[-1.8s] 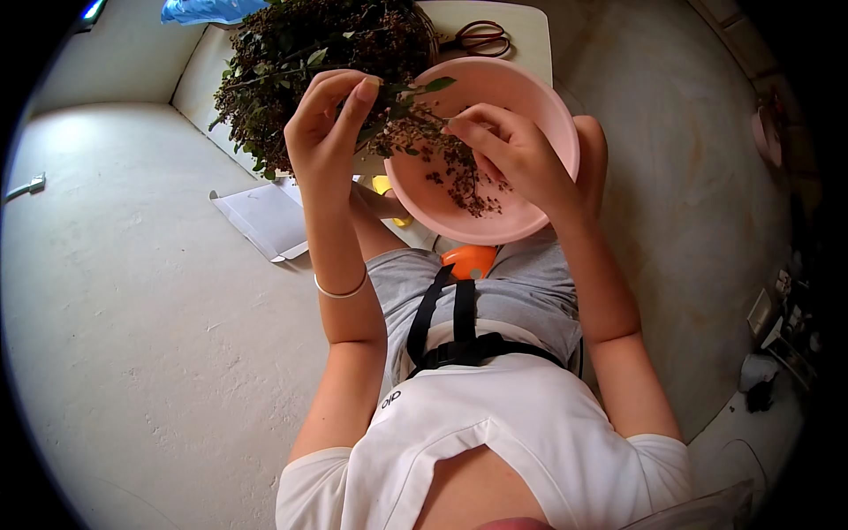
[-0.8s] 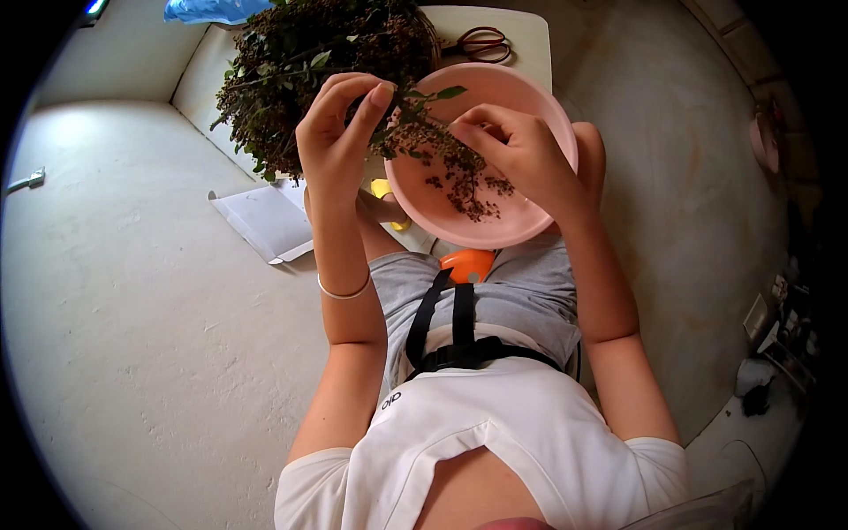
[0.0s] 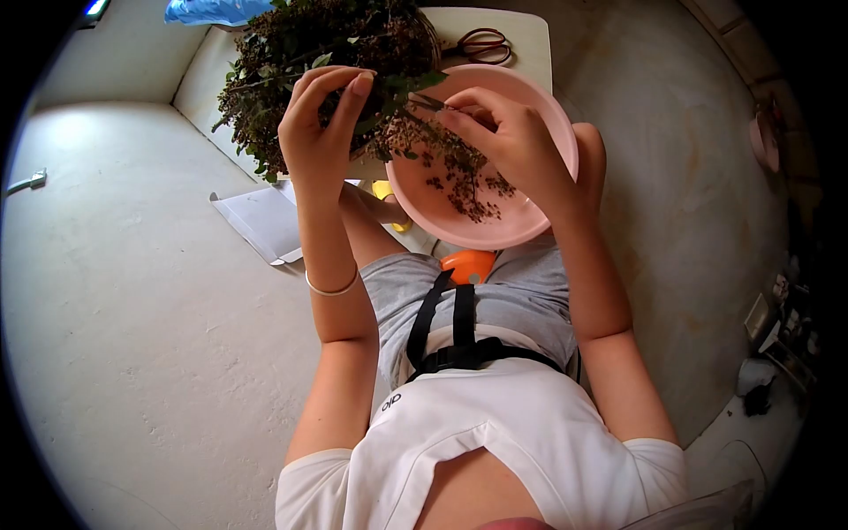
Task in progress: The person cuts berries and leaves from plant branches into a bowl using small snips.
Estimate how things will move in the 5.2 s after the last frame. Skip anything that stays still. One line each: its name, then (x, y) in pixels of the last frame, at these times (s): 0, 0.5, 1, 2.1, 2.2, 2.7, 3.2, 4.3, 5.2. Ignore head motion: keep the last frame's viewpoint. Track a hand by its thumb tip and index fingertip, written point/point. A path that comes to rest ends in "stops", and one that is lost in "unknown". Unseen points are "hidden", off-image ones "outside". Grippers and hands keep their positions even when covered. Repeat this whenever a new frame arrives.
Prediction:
leafy branch with berry clusters: (398, 117) (397, 109) (406, 105) (384, 98) (381, 104) (368, 165) (394, 212) (437, 211) (444, 210)
small pink-handled snips: (453, 111) (447, 103) (444, 91) (444, 112) (454, 131) (418, 183) (435, 226) (468, 220) (484, 219)
left hand: (365, 78)/(363, 71) (321, 88)/(337, 69) (386, 115)/(370, 110) (363, 89)/(347, 82) (352, 107)/(342, 96) (355, 186)/(341, 167) (388, 231)/(380, 216) (436, 228)/(435, 219) (436, 226)/(440, 209)
right hand: (443, 112)/(446, 107) (434, 99)/(435, 98) (431, 92)/(430, 90) (419, 112)/(429, 91) (437, 137)/(447, 118) (424, 176)/(417, 193) (440, 222)/(427, 230) (472, 213)/(452, 215) (482, 195)/(466, 215)

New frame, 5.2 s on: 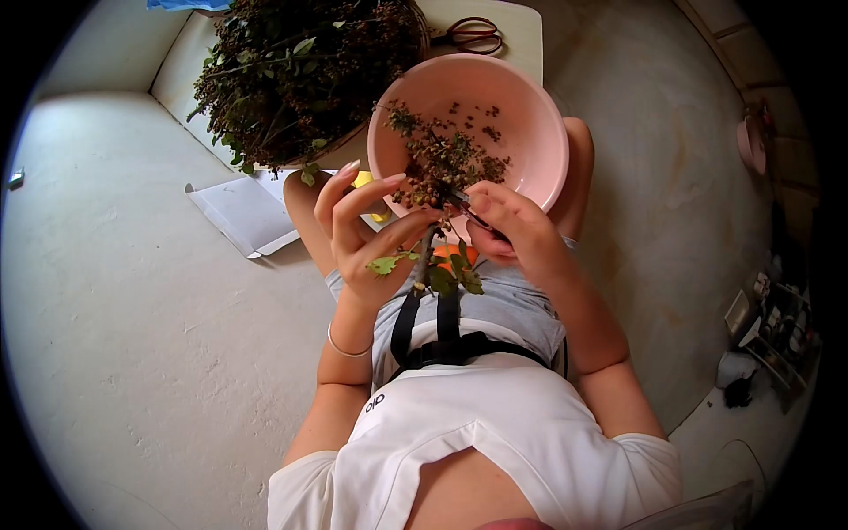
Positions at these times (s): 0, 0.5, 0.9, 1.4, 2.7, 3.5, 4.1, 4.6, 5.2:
leafy branch with berry clusters: (435, 208) (438, 202) (441, 200) (445, 197) (442, 195) (441, 191) (440, 172) (440, 165) (435, 167)
small pink-handled snips: (477, 219) (494, 198) (490, 203) (495, 208) (494, 198) (485, 190) (484, 171) (504, 168) (491, 163)
left hand: (425, 224)/(431, 208) (424, 224)/(429, 201) (423, 221)/(434, 197) (421, 217)/(432, 193) (437, 213)/(427, 187) (431, 200)/(428, 180) (422, 174)/(414, 176) (419, 172)/(420, 167) (411, 175)/(412, 167)
right hand: (476, 194)/(457, 213) (485, 203)/(475, 186) (486, 184)/(476, 207) (495, 183)/(464, 212) (480, 199)/(470, 188) (489, 182)/(476, 197) (490, 167)/(481, 178) (500, 167)/(490, 173) (494, 168)/(482, 169)

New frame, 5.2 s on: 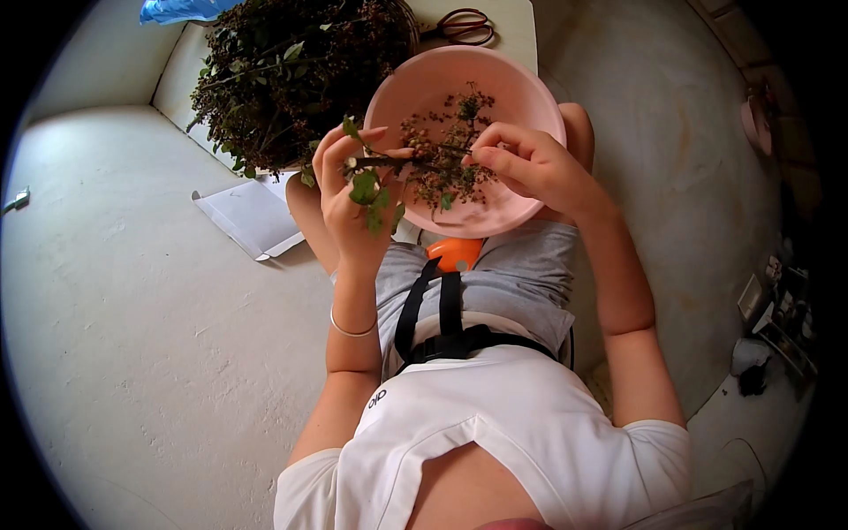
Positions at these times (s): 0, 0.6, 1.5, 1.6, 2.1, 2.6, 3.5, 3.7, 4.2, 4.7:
leafy branch with berry clusters: (421, 160) (421, 162) (425, 177) (427, 176) (435, 184) (429, 179) (430, 176) (431, 176) (423, 172) (416, 184)
small pink-handled snips: (477, 152) (472, 158) (487, 160) (495, 163) (500, 175) (476, 178) (479, 190) (479, 194) (489, 182) (472, 181)
left hand: (399, 170)/(398, 162) (394, 167)/(397, 164) (423, 185)/(412, 166) (421, 187)/(412, 169) (430, 191)/(416, 181) (422, 188)/(411, 177) (427, 177)/(395, 151) (424, 177)/(395, 152) (416, 175)/(396, 162) (416, 184)/(404, 171)
right hand: (479, 157)/(470, 159) (465, 171)/(473, 143) (472, 171)/(477, 154) (482, 172)/(483, 156) (488, 176)/(484, 175) (476, 169)/(468, 184) (481, 170)/(471, 189) (483, 172)/(471, 189) (484, 176)/(470, 182) (467, 192)/(474, 166)

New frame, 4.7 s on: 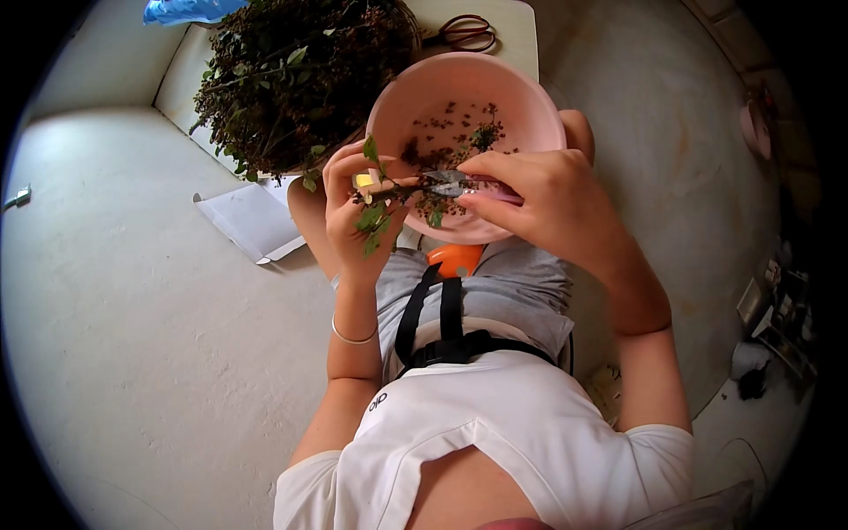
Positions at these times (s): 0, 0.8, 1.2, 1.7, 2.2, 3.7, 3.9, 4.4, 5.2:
leafy branch with berry clusters: (419, 189) (424, 198) (439, 205) (450, 209) (455, 208) (394, 160) (388, 148) (377, 117) (414, 126)
small pink-handled snips: (474, 187) (487, 185) (485, 189) (484, 192) (487, 180) (482, 167) (471, 175) (414, 157) (455, 164)
left hand: (418, 190)/(407, 177) (424, 204)/(416, 179) (437, 213)/(434, 192) (444, 223)/(449, 204) (440, 225)/(451, 205) (356, 146)/(338, 121) (341, 128)/(322, 108) (350, 102)/(337, 97) (401, 119)/(387, 105)
right hand: (470, 199)/(476, 173) (487, 194)/(502, 175) (497, 196)/(516, 182) (501, 196)/(530, 181) (500, 185)/(514, 178) (486, 170)/(481, 175) (471, 177)/(463, 177) (415, 167)/(405, 169) (450, 169)/(443, 162)

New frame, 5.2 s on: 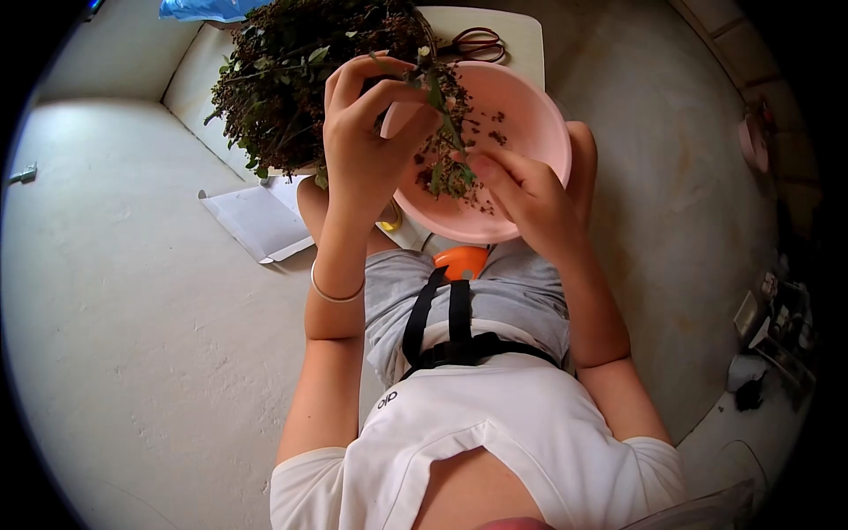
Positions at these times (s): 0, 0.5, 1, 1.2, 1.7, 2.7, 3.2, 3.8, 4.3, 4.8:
leafy branch with berry clusters: (441, 119) (459, 121) (462, 121) (466, 119) (473, 110) (429, 108) (410, 136) stops
small pink-handled snips: (477, 158) (486, 160) (488, 162) (490, 159) (490, 150) (501, 142) (487, 156) (479, 168) (465, 163) (470, 163)
left hand: (429, 112)/(418, 97) (445, 114)/(430, 102) (453, 118)/(438, 107) (456, 114)/(441, 105) (464, 103)/(452, 92) (400, 73)/(382, 68) (385, 123)/(371, 112) (380, 122)/(365, 115) stops
right hand: (474, 160)/(465, 157) (487, 160)/(483, 155) (492, 151)/(473, 164) (493, 148)/(473, 161) (492, 149)/(484, 143) (494, 138)/(492, 133) (471, 156)/(476, 140) (476, 166)/(471, 167) (470, 146)/(459, 168) (472, 147)/(449, 160)

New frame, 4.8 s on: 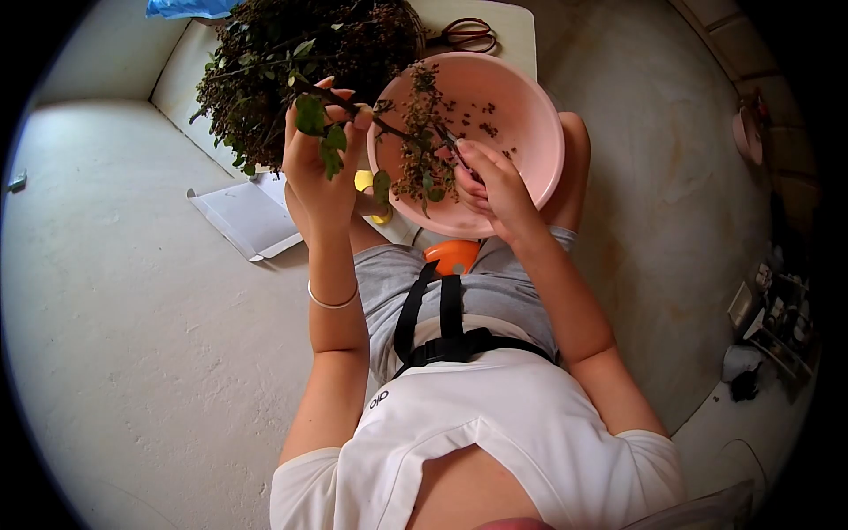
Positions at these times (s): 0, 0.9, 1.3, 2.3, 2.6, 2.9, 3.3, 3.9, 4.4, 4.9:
leafy branch with berry clusters: (395, 131) (398, 148) (402, 146) (406, 143) (418, 143) (417, 139) (424, 142) (411, 139) stops
small pink-handled snips: (460, 156) (483, 154) (482, 139) (470, 147) (467, 145) (471, 139) (474, 144) (470, 144) (466, 139) (485, 135)
left hand: (359, 117)/(346, 113) (393, 140)/(370, 129) (387, 144)/(376, 135) (392, 137)/(377, 132) (396, 148)/(385, 137) (396, 145)/(388, 135) (402, 149)/(397, 136) (401, 135)/(381, 131) (403, 142)/(385, 135) (408, 141)/(386, 137)
right hand: (462, 141)/(438, 153) (482, 162)/(486, 137) (479, 143)/(488, 127) (456, 146)/(468, 140) (451, 139)/(472, 144) (456, 132)/(469, 135) (464, 136)/(468, 143) (468, 137)/(471, 148) (465, 134)/(474, 147) (473, 128)/(479, 133)

